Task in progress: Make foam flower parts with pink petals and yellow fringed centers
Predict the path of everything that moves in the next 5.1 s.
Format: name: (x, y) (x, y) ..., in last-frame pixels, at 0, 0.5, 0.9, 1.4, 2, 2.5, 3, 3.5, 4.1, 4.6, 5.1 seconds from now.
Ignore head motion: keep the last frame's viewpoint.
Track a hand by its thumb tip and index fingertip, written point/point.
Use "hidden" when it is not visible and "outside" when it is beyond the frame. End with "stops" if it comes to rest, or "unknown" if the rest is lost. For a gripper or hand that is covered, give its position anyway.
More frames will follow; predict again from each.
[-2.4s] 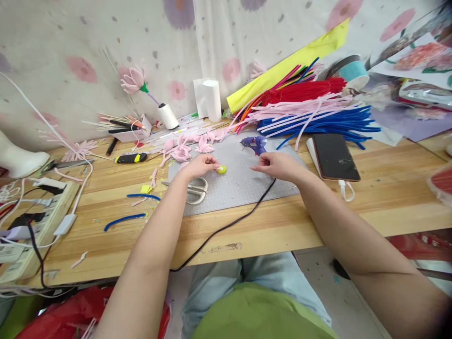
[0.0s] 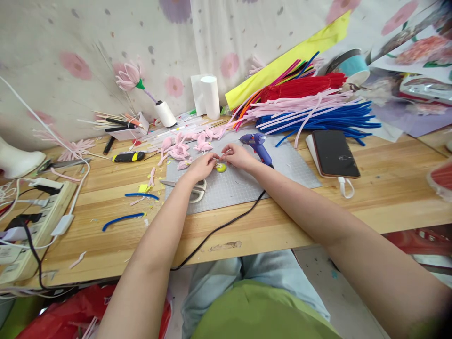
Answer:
left hand: (215, 161)/(219, 160) (214, 163)/(217, 155) (216, 168)/(214, 154) (218, 170)/(213, 154) (215, 169)/(215, 155) (216, 169)/(215, 155) (210, 169)/(211, 155) (219, 167)/(214, 157) (219, 165)/(214, 156) (220, 164)/(215, 156) (217, 163)/(215, 153)
right hand: (222, 160)/(223, 154) (226, 161)/(225, 157) (228, 166)/(226, 159) (224, 169)/(223, 158) (223, 172)/(221, 158) (233, 165)/(224, 159) (229, 167)/(224, 166) stops

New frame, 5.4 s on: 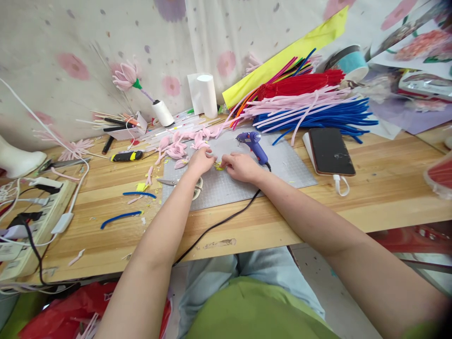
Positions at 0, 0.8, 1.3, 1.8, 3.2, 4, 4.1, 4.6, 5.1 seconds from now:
left hand: (215, 159)/(212, 153) (209, 160)/(211, 146) (212, 175)/(216, 150) (212, 177)/(214, 153) (217, 170)/(210, 147) (216, 171)/(211, 150) (216, 171)/(210, 150) (216, 170)/(210, 151) (213, 171)/(209, 149)
right hand: (229, 167)/(222, 167) (232, 167)/(222, 167) (231, 168)/(222, 168) (233, 174)/(223, 169) (222, 162)/(213, 155) (222, 166)/(215, 156) (222, 166)/(215, 156) (219, 167)/(218, 155) (224, 169)/(217, 158)

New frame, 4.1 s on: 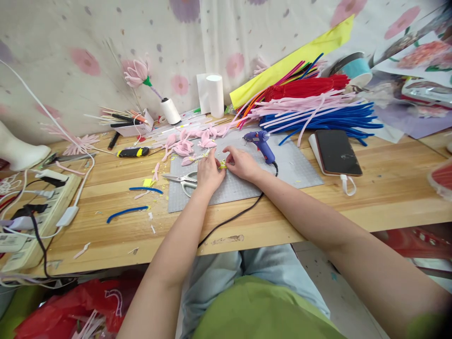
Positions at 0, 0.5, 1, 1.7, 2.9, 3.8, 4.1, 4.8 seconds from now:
left hand: (223, 169)/(218, 148) (222, 168)/(217, 149) (219, 169)/(217, 147) (218, 173)/(221, 152) (214, 174)/(220, 154) (212, 175)/(218, 157) stops

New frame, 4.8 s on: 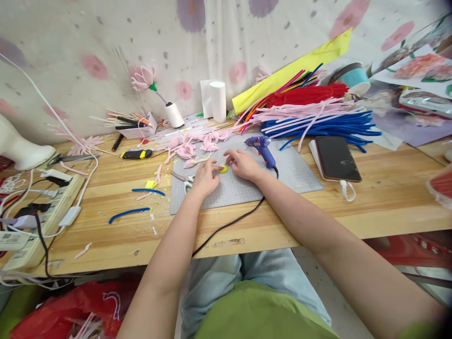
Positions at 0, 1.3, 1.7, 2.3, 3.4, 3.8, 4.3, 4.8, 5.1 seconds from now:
yellow fringed foam piece: (224, 169) (222, 170) (222, 170) (222, 169) (222, 167) (219, 165) (219, 159) (215, 160) (215, 161)
left hand: (214, 177)/(219, 162) (213, 175)/(209, 154) (214, 170)/(205, 151) (214, 174)/(213, 146) (224, 171)/(214, 153) (221, 171)/(212, 150) (223, 162)/(210, 151) (218, 163)/(204, 155) (218, 163)/(205, 155)
right hand: (236, 164)/(223, 156) (230, 166)/(224, 168) (231, 166)/(226, 169) (234, 166)/(226, 168) (238, 160)/(230, 160) (228, 164)/(225, 154) (222, 161)/(225, 154) stops

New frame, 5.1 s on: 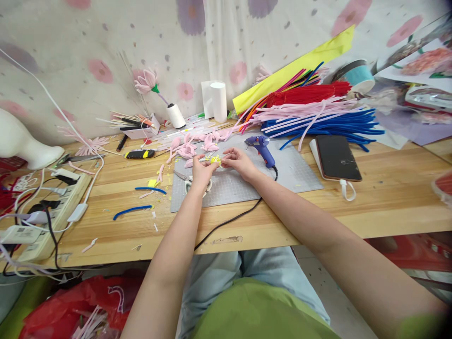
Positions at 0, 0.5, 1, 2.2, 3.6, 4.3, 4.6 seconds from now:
yellow fringed foam piece: (215, 160) (216, 160) (188, 155) (198, 165) (200, 165) stops
white-handled scissors: (194, 183) (194, 183) (194, 183) (236, 170) stops
left hand: (218, 162)/(206, 155) (218, 163)/(205, 156) (191, 157)/(179, 154) (202, 165)/(192, 161) (204, 167)/(196, 162) stops
right hand: (220, 160)/(225, 154) (221, 161)/(225, 154) (206, 175)/(208, 171) (231, 174)/(238, 164) stops

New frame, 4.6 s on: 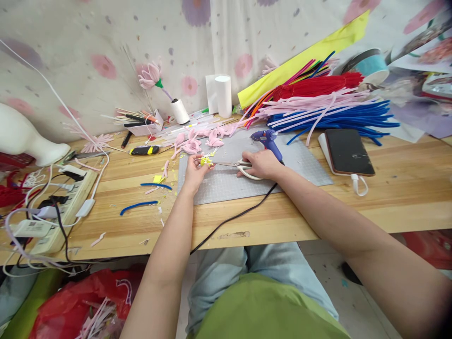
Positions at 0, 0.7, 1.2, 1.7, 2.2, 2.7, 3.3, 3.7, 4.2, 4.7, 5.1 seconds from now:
yellow fringed foam piece: (206, 161) (204, 160) (174, 151) (200, 157) (208, 160) (206, 160) (211, 157) (218, 156) (217, 157) (219, 158) (216, 154)
white-handled scissors: (242, 167) (243, 165) (215, 178) (200, 182) stops
left hand: (211, 163)/(202, 157) (208, 162)/(200, 157) (177, 153)/(170, 154) (205, 159)/(193, 155) (214, 164)/(203, 158) (208, 163)/(200, 158) (214, 160)/(203, 154) (222, 159)/(211, 153) (224, 159)/(212, 153) (223, 159)/(211, 154) (219, 155)/(211, 152)
right hand: (236, 172)/(246, 162) (237, 169)/(246, 161) (213, 182)/(216, 173) (211, 165)/(217, 154) (214, 161)/(220, 152) (240, 147)/(238, 142) (234, 160)/(237, 149) (225, 160)/(229, 149) (225, 160)/(231, 150) (232, 158)/(236, 149) (235, 159)/(235, 155)

